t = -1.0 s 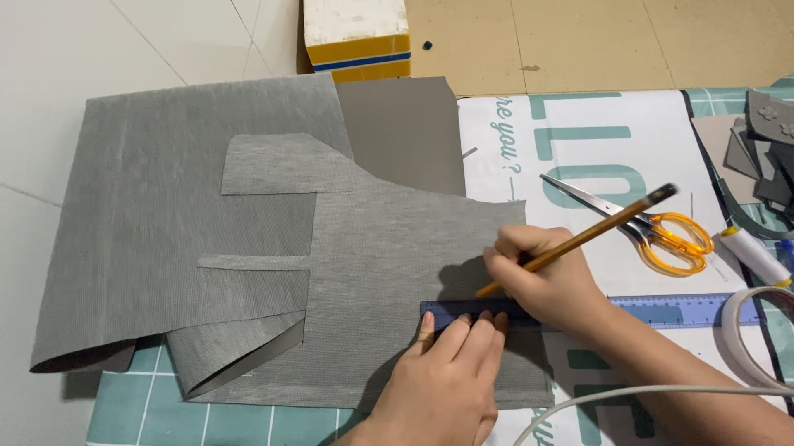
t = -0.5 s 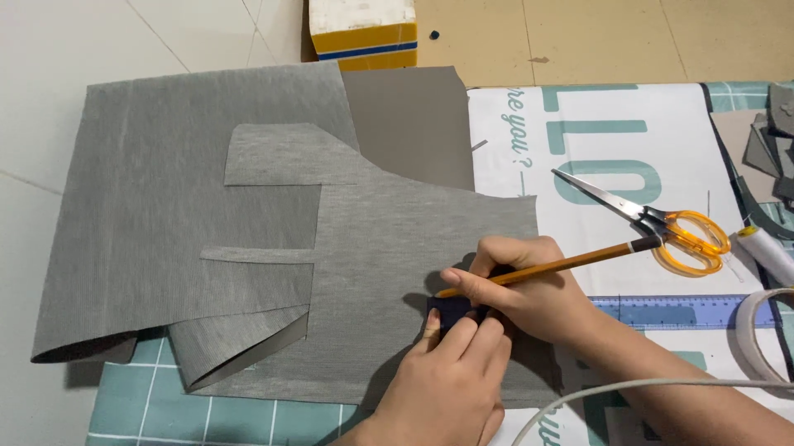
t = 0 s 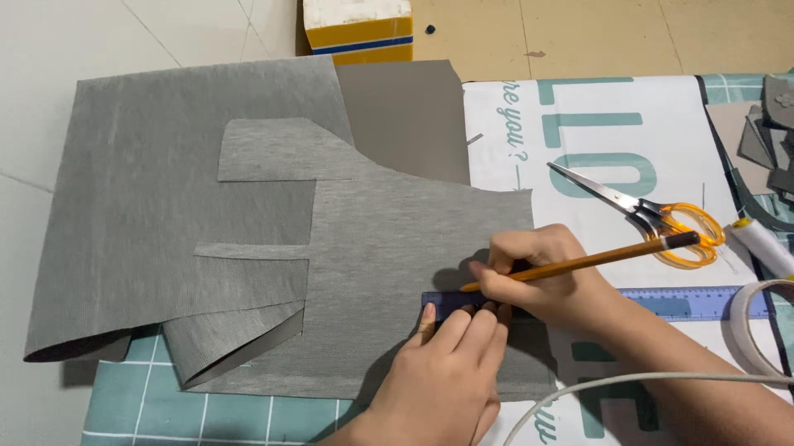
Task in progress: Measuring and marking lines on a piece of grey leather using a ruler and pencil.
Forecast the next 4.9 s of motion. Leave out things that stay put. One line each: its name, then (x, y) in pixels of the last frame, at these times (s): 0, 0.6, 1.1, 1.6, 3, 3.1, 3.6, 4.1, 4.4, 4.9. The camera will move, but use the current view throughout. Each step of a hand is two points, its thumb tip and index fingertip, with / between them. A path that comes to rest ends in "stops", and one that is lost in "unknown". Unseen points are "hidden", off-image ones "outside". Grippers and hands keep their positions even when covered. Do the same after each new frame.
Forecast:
blue transparent ruler: (630, 302) (578, 315) (560, 339) (547, 280) (515, 203) (512, 199) (516, 184) (517, 178) stops
orange pencil: (581, 263) (661, 275) (663, 373) (647, 371) (644, 297) (636, 298) (635, 309) stops
left hand: (495, 398)/(503, 326) (480, 371)/(490, 319) (422, 297)/(421, 291) (441, 295)/(448, 269) (527, 304)/(513, 242) (524, 300)/(508, 245) (516, 298)/(518, 242) stops
right hand: (474, 277)/(511, 293) (601, 277)/(590, 281) (588, 366)/(607, 337) (575, 331)/(585, 316) (571, 258)/(588, 255) (570, 259)/(581, 258) (566, 266)/(577, 262) stops

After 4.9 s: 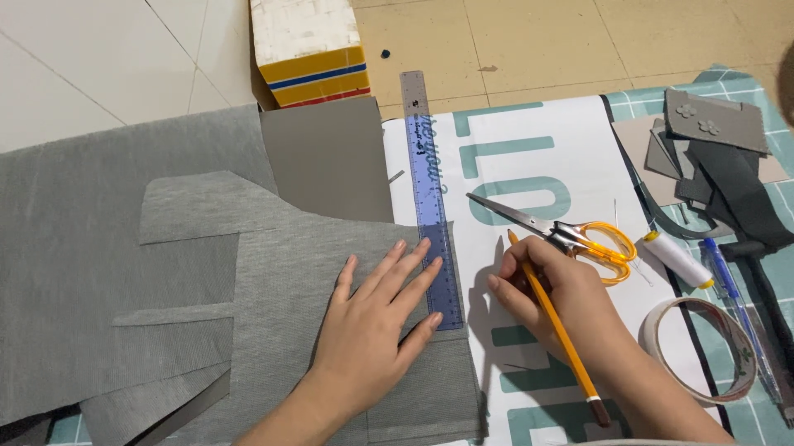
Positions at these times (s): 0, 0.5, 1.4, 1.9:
orange pencil: (557, 327) (583, 317) (603, 311) (586, 290)
right hand: (491, 289)/(502, 281) (513, 255)/(501, 271) (523, 265)/(506, 287) (492, 279)/(513, 316)

